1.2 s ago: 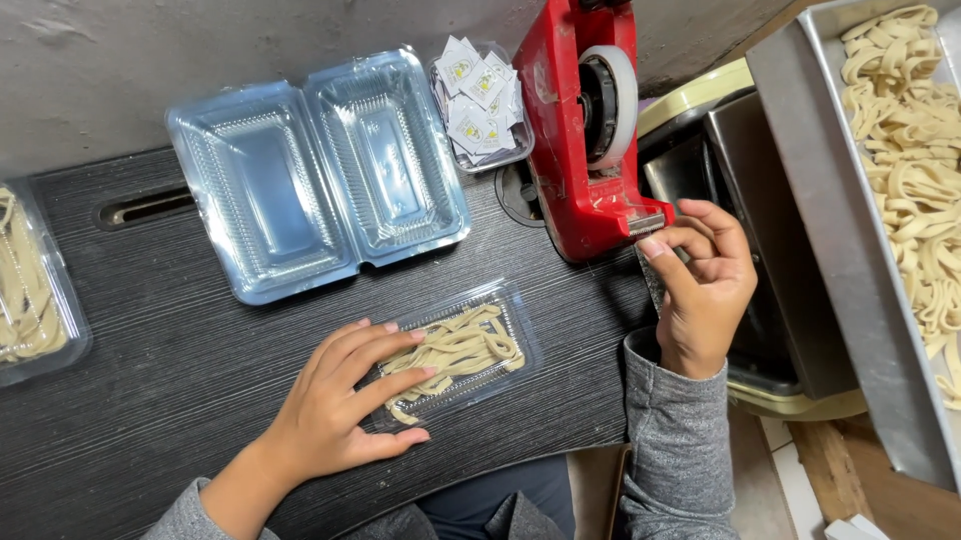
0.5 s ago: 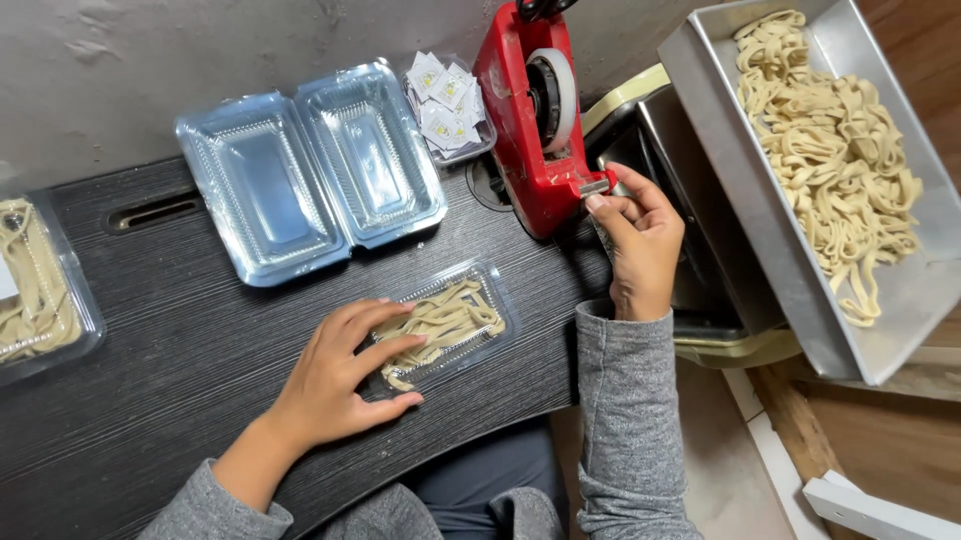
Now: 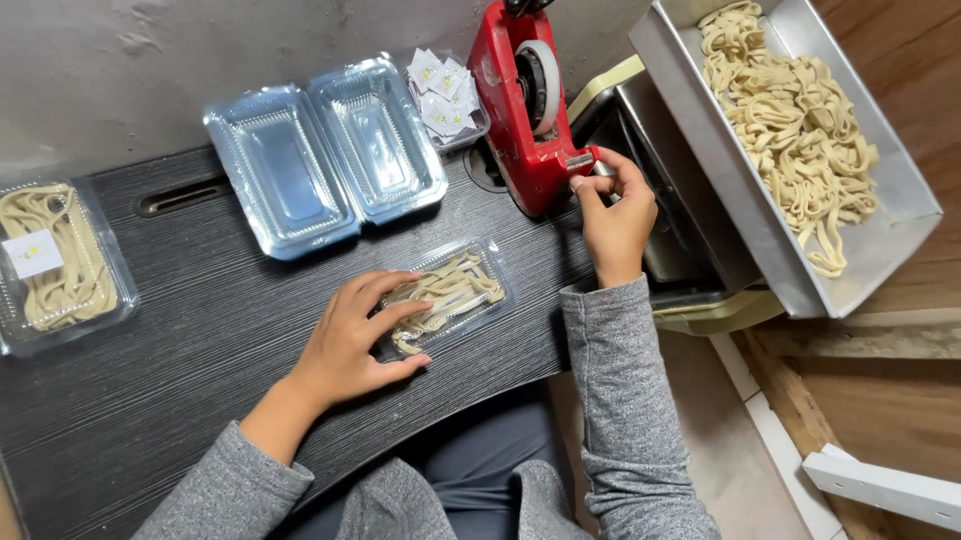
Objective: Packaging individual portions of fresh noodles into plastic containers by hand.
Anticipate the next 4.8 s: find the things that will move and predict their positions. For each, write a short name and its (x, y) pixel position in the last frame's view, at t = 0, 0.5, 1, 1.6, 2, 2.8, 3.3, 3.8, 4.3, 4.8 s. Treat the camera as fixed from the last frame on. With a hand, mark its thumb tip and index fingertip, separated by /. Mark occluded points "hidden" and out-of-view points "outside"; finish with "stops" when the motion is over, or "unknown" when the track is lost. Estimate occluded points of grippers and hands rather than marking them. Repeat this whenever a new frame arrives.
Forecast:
strip of clear tape: (592, 187) (481, 354) (472, 339) (470, 332) (469, 333) (468, 337) (463, 333) (462, 330) (464, 325) (458, 334)
left hand: (430, 358)/(430, 307) (433, 355)/(442, 323) (433, 356)/(442, 324) (432, 355)/(440, 326) (432, 355)/(440, 326) (431, 354)/(437, 322) (441, 356)/(439, 325) stops
right hand: (575, 181)/(593, 149) (470, 345)/(489, 330) (468, 338)/(489, 317) (471, 333)/(502, 331) (467, 333)/(501, 330) (466, 337)/(502, 333) (462, 331)/(499, 331) (459, 330)/(493, 331) (468, 328)/(497, 332) (453, 334)/(486, 337)

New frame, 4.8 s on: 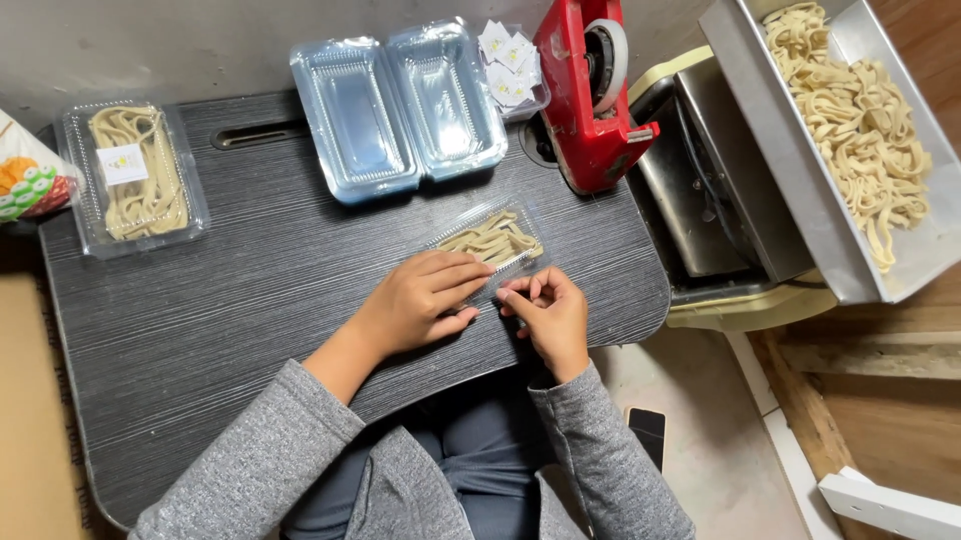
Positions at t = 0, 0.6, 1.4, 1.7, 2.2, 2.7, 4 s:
strip of clear tape: (503, 293) (507, 307) (508, 290) (511, 267) hidden hidden hidden
left hand: (483, 309)/(487, 283) (481, 309)/(485, 280) (481, 315)/(485, 279) (470, 317)/(475, 266) (451, 309)/(448, 240) stops
right hand: (498, 292)/(530, 298) (511, 318)/(506, 304) (507, 293)/(498, 302) (517, 265)/(505, 288) (483, 334)/(478, 317) (459, 340)/(468, 302) (524, 269)/(545, 258)

